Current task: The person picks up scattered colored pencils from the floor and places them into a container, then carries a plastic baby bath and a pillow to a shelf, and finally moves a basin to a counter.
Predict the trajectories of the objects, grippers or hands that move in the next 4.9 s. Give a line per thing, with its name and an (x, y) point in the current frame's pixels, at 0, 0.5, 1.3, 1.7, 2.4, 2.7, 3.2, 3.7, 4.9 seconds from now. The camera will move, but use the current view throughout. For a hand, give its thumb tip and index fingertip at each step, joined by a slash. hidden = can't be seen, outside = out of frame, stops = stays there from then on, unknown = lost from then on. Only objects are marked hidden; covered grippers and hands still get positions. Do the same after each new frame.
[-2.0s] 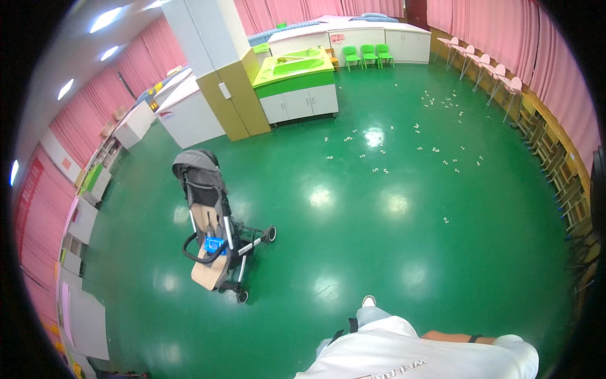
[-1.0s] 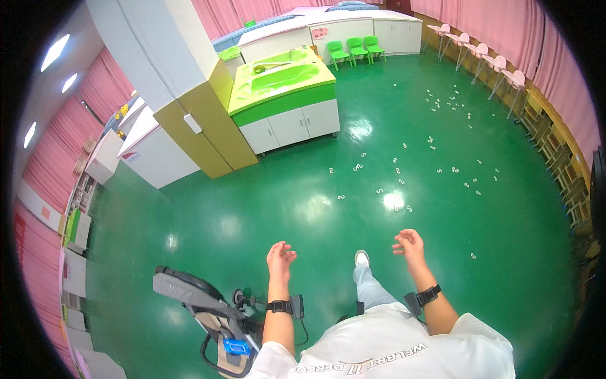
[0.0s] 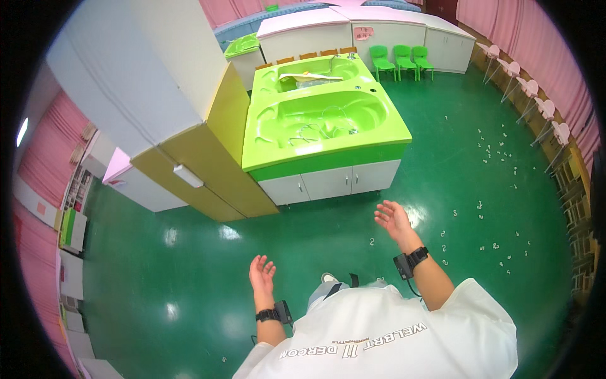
cream plastic baby bath with bear print: (311, 77) (311, 77) (307, 76) (306, 77) (286, 89) (271, 107) (272, 117) (273, 112) (244, 133)
light blue patterned baby pillow: (315, 84) (315, 84) (315, 84) (315, 84) (315, 84) (315, 84) (315, 95) (307, 71) (261, 113)
left hand: (256, 260)/(259, 257) (248, 179)/(251, 181) (257, 159)/(263, 162) (256, 155)/(262, 157) (249, 110)/(254, 116) (247, 119)/(248, 125) (253, 131)/(255, 137) (255, 135)/(258, 139) (269, 153)/(262, 158)
right hand: (389, 202)/(384, 202) (345, 114)/(343, 118) (318, 78)/(317, 85) (316, 79)/(316, 81) (304, 92)/(302, 96) (306, 86)/(304, 92) (308, 96)/(308, 88) (311, 68)/(315, 64) (266, 93)/(261, 99)

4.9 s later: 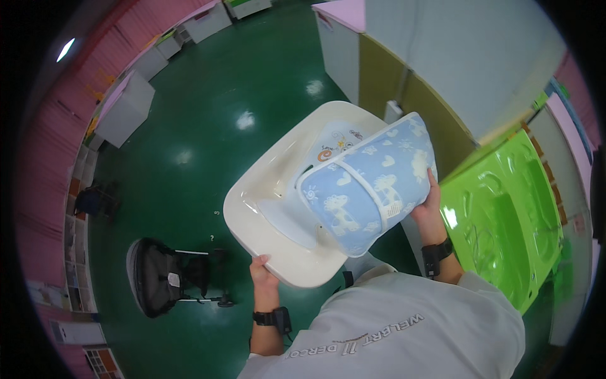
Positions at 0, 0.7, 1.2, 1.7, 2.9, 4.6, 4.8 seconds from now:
cream plastic baby bath with bear print: (292, 185) (285, 163) (290, 143) (283, 131) (300, 57) (415, 17) (424, 17)
light blue patterned baby pillow: (369, 185) (330, 160) (331, 162) (324, 150) (322, 76) (425, 29) (432, 29)
left hand: (265, 259)/(267, 239) (278, 229)/(278, 213) (246, 193)/(252, 180) (238, 180)/(245, 167) (251, 77)/(263, 74) (388, 12)/(392, 16) (398, 11)/(402, 14)
right hand: (427, 169)/(409, 163) (365, 139)/(366, 136) (362, 159)/(360, 157) (351, 149)/(352, 147) (335, 69)/(342, 71) (435, 25)/(436, 29) (442, 26)/(443, 30)

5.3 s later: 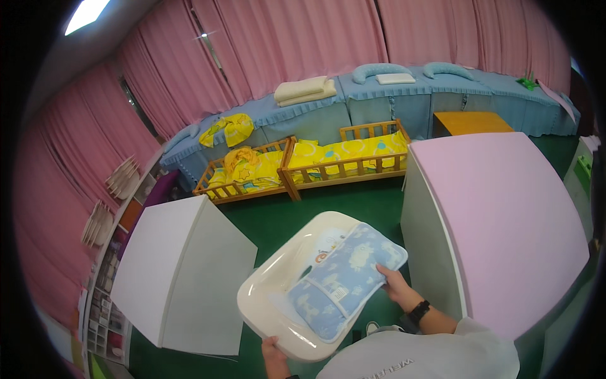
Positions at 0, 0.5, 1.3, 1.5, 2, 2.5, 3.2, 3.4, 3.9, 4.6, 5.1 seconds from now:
cream plastic baby bath with bear print: (301, 275) (263, 209) (229, 172) (220, 170) (210, 169) (190, 171) (168, 176) (161, 176) (141, 191) (112, 206) (89, 214)
light blue patterned baby pillow: (347, 280) (310, 216) (276, 131) (269, 100) (262, 104) stops
left hand: (275, 340)/(274, 323) (249, 250)/(251, 243) (221, 185)/(221, 189) (215, 180)/(214, 186) (209, 176)/(207, 183) (190, 186)/(186, 191) (165, 192)/(164, 198) (160, 192)/(161, 198) (137, 211)/(138, 213) (120, 235)/(121, 236) (127, 262)/(127, 261)
right hand: (380, 266)/(377, 262) (314, 185)/(316, 184) (278, 110)/(276, 111) (270, 90)/(268, 93) (245, 147)/(246, 152) (205, 156)/(203, 161) (179, 163)/(178, 166) (171, 164)/(171, 167) (148, 180)/(148, 183) (118, 198)/(118, 200) (92, 204)/(91, 205)

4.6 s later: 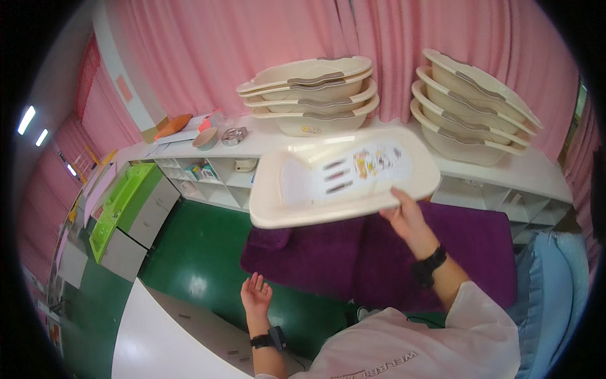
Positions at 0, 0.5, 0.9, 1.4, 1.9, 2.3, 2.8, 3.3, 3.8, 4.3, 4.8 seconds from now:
cream plastic baby bath with bear print: (343, 177) (300, 64) (302, 63) (328, 76) hidden hidden hidden hidden hidden hidden hidden
left hand: (248, 275)/(256, 270) (215, 299)/(217, 296) (192, 295)/(196, 292) (197, 277)/(200, 276) (208, 251)/(212, 252) (252, 212)/(252, 215) (319, 202)/(320, 204) (420, 256)/(420, 258) (471, 287)/(471, 289) (482, 377)/(480, 378) outside
right hand: (393, 196)/(386, 190) (332, 54)/(331, 53) (322, 57)/(324, 57) (334, 67)/(346, 68) (318, 91)/(321, 90) (372, 207)/(370, 208) (414, 275)/(415, 271) outside outside outside outside

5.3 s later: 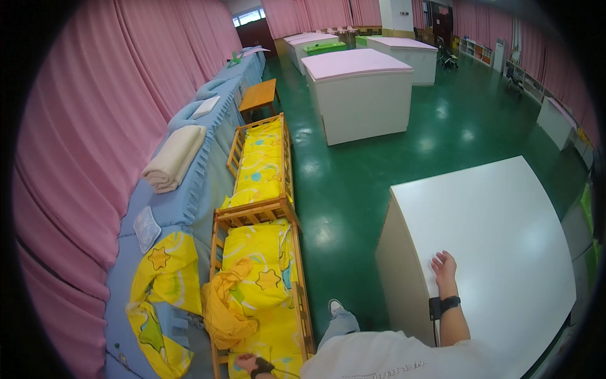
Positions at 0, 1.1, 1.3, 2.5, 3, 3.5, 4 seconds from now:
left hand: (243, 349)/(248, 352) (264, 168)/(269, 166) (265, 164)/(270, 161) (264, 99)/(266, 99) (265, 83)/(267, 82) (270, 75)/(273, 75) (277, 72)/(279, 72)
right hand: (453, 256)/(451, 253) (383, 128)/(379, 128) (367, 119)/(363, 120) (332, 73)/(330, 74) (330, 69)/(329, 70) (326, 63)/(326, 63) (320, 58)/(319, 59)

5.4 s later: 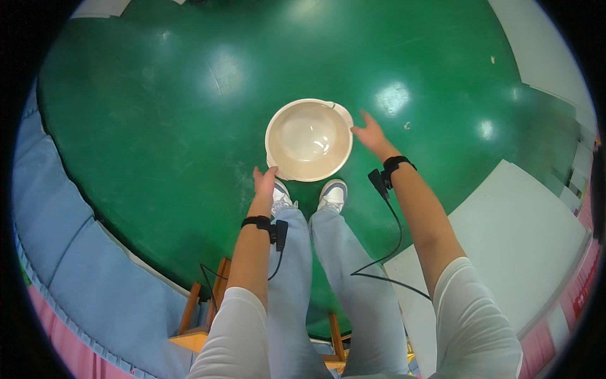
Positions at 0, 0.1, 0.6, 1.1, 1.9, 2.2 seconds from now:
round beige plastic basin: (309, 139) (313, 141) (365, 209) (517, 378) hidden hidden
left hand: (275, 166)/(260, 166) (286, 164)/(274, 161) (304, 215)/(301, 202) (473, 375)/(483, 346) unknown
right hand: (352, 127)/(360, 113) (347, 123)/(356, 109) (404, 192)/(411, 184) (529, 337)/(537, 321) unknown

